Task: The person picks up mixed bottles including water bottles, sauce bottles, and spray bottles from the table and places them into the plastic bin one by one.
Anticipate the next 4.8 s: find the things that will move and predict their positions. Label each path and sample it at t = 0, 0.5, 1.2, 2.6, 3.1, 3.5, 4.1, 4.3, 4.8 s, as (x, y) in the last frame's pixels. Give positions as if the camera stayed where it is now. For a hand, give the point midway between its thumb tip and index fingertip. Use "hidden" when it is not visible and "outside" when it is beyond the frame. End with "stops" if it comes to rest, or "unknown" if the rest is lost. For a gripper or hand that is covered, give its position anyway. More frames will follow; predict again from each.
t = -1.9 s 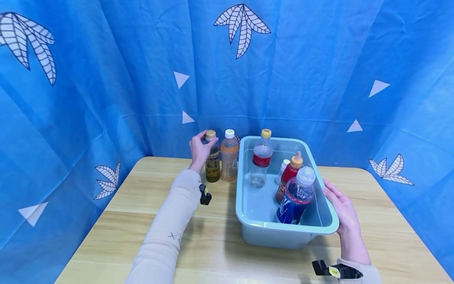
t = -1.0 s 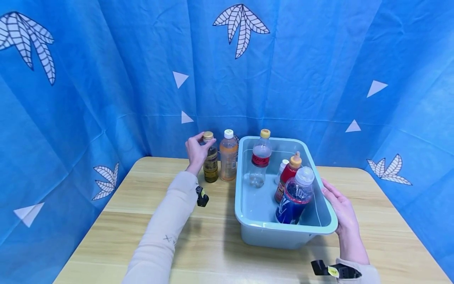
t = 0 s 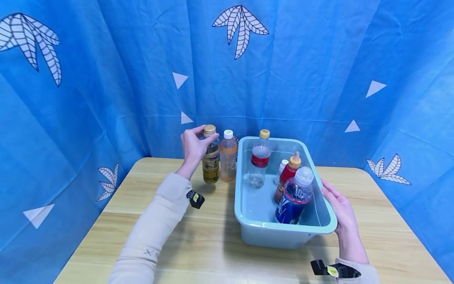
gold-capped tea bottle: (211, 157) (212, 154) (223, 147) (257, 156) (259, 166) (258, 173) (260, 176) stops
left hand: (209, 128) (213, 123) (227, 110) (261, 124) (260, 138) (260, 147) (261, 152) stops

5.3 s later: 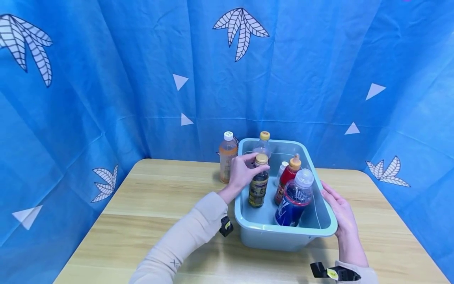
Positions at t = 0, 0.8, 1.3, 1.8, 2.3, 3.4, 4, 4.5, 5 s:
left hand: (262, 160) (264, 161) (266, 159) (266, 158) (266, 156) (242, 148) (228, 144) (223, 139) (224, 138)

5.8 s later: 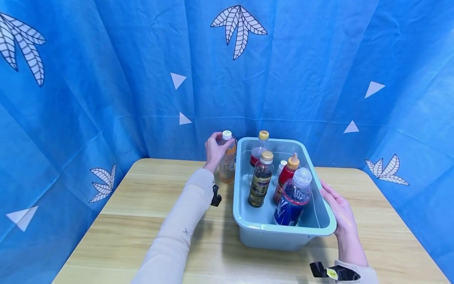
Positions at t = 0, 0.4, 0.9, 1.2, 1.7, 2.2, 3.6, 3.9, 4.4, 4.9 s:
white-capped bottle with orange label: (227, 158) (227, 158) (224, 159) (222, 159) (222, 160) (221, 161) (240, 143) (254, 150) (268, 166) (269, 184)
left hand: (225, 136) (226, 136) (223, 134) (221, 134) (222, 134) (221, 131) (243, 109) (258, 117) (269, 134) (269, 154)

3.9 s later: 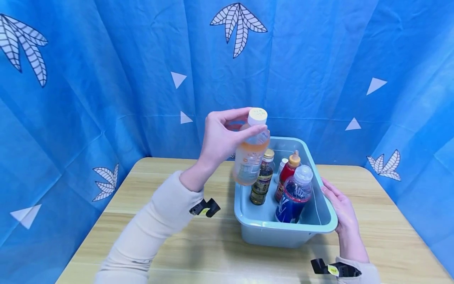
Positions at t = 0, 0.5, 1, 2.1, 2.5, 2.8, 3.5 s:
white-capped bottle with orange label: (251, 150) (265, 165) (266, 181) (265, 196) stops
left hand: (256, 117) (267, 133) (267, 153) (267, 175) stops

